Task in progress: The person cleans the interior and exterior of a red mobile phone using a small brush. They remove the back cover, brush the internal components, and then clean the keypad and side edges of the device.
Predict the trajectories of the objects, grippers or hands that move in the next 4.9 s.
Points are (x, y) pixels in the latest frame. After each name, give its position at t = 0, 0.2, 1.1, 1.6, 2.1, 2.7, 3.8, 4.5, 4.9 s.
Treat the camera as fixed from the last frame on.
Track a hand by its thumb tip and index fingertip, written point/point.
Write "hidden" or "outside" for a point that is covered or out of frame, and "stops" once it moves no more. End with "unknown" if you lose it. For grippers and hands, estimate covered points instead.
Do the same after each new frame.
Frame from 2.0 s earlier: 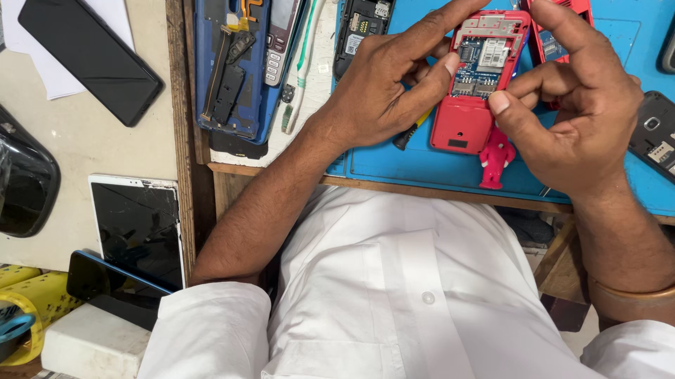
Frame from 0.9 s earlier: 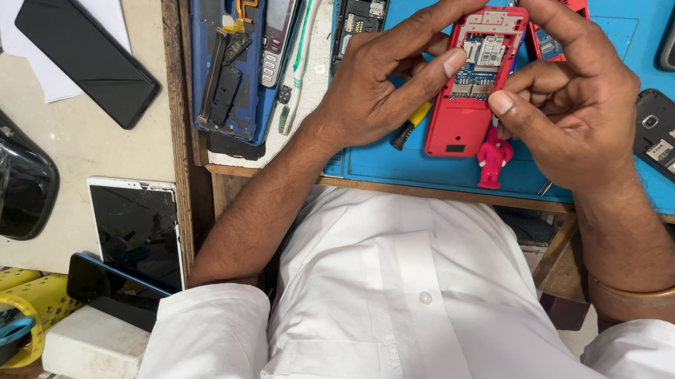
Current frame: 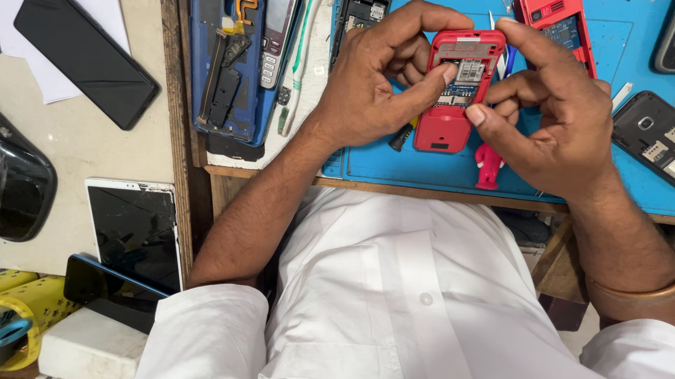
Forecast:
red keypad phone with black keys: (459, 91) (461, 88) (484, 69) (489, 70) (491, 78) (463, 42) (512, 59) (502, 86) (484, 88)
left hand: (445, 71)/(458, 28) (452, 70)/(463, 22) (463, 158)/outside (456, 172)/outside (455, 174)/outside (461, 141)/outside (440, 151)/(444, 86) (462, 108)/(479, 34) (469, 101)/(466, 70)
right hand: (476, 109)/(510, 26) (481, 110)/(514, 28) (503, 87)/(548, 1) (514, 83)/outside (519, 91)/outside (487, 118)/(501, 52) (553, 67)/(561, 57) (524, 80)/(541, 35) (500, 103)/(511, 61)

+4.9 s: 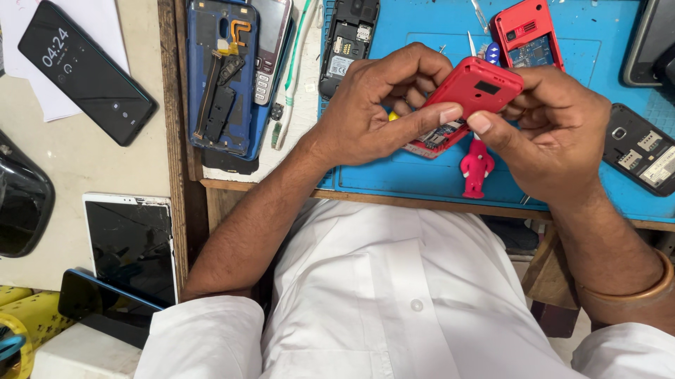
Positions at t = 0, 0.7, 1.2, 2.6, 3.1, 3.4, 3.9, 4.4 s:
red keypad phone with black keys: (465, 103) (473, 108) (475, 113) (355, 52) (353, 51) (356, 52) (361, 73) (372, 100)
yellow and black screwdriver: (393, 117) (393, 117) (393, 117) (487, 116) (425, 164) (419, 169) (487, 123) (525, 106)
left hand: (452, 116)/(448, 87) (449, 131)/(453, 95) (445, 132)/(455, 104) (299, 14)/(381, 28) (306, 9)/(386, 21) (310, 10)/(387, 18) (361, 29)/(389, 21) (416, 67)/(421, 65)
right hand: (480, 116)/(488, 79) (467, 129)/(492, 93) (468, 124)/(489, 102) (506, 111)/(526, 98) (455, 145)/(451, 131) (447, 153)/(441, 143) (529, 130)/(513, 95) (560, 115)/(541, 90)

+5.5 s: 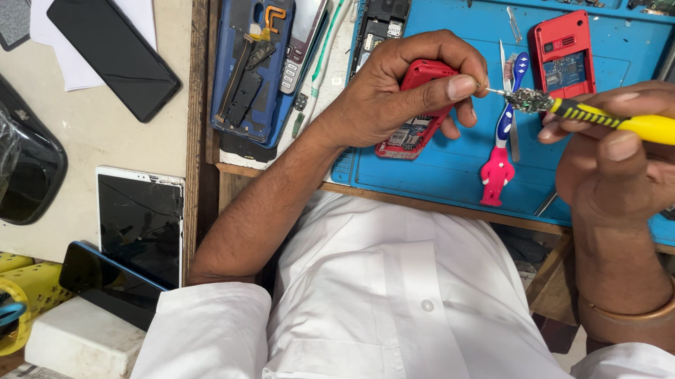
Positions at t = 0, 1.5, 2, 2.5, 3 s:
red keypad phone with black keys: (418, 112) (413, 85) (410, 99) (430, 83) (436, 82)
yellow and black screwdriver: (628, 123) (613, 106) (593, 118) (596, 113) (599, 112)
left hand: (461, 86)/(472, 91) (403, 16)/(456, 32) (395, 20)/(447, 53) (433, 35)/(469, 33) (439, 41)/(468, 34)
right hand: (612, 137)/(608, 111) (619, 125)/(608, 105) (588, 139)/(577, 127) (604, 133)/(588, 120) (607, 128)/(588, 118)

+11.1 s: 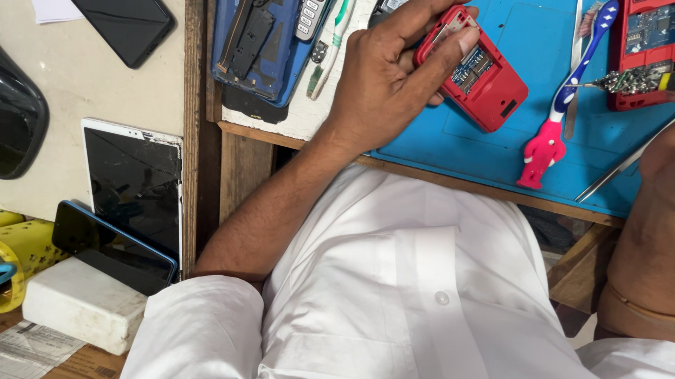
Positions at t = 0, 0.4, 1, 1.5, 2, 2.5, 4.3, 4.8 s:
red keypad phone with black keys: (474, 71) (483, 66) (477, 51) (451, 61) (453, 59) (465, 56) (497, 94) (504, 103)
yellow and black screwdriver: hidden hidden outside outside outside outside (662, 89) (663, 90)
left hand: (465, 42)/outside (442, 31)/outside (416, 12)/outside outside (390, 4)/outside (405, 16)/outside (490, 111)/(528, 54) (487, 111)/(526, 74)

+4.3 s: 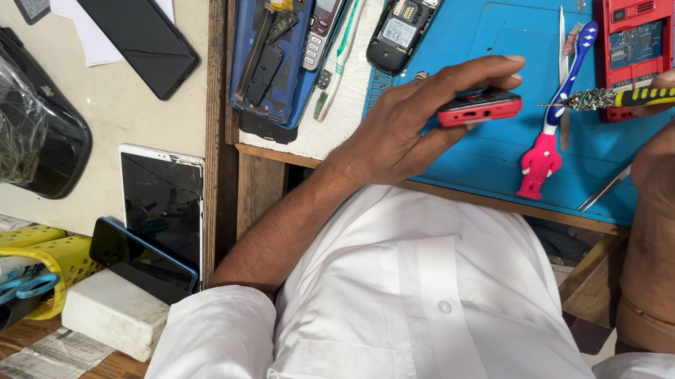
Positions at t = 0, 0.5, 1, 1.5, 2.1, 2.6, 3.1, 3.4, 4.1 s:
red keypad phone with black keys: (479, 107) (487, 115) (483, 115) (482, 125) (476, 128) (484, 131) (483, 131) (484, 132) (458, 146)
yellow and black screwdriver: (654, 95) (657, 95) (673, 130) (655, 183) (658, 178) (632, 206) (622, 214) (614, 217) (635, 212)
left hand: (476, 123)/(502, 71) (474, 122)/(503, 88) (449, 131)/(504, 84) (451, 136)/(505, 94) (458, 134)/(500, 103) (463, 137)/(508, 105) (466, 136)/(506, 106) (467, 135)/(506, 107) (475, 172)/(481, 119)
right hand: outside/(648, 101) outside/(652, 103) (667, 126)/(653, 120) (655, 215)/(636, 205) (632, 194)/(639, 175) (600, 215)/(610, 192) (582, 215)/(596, 194) (572, 221)/(587, 195) (606, 210)/(608, 178)

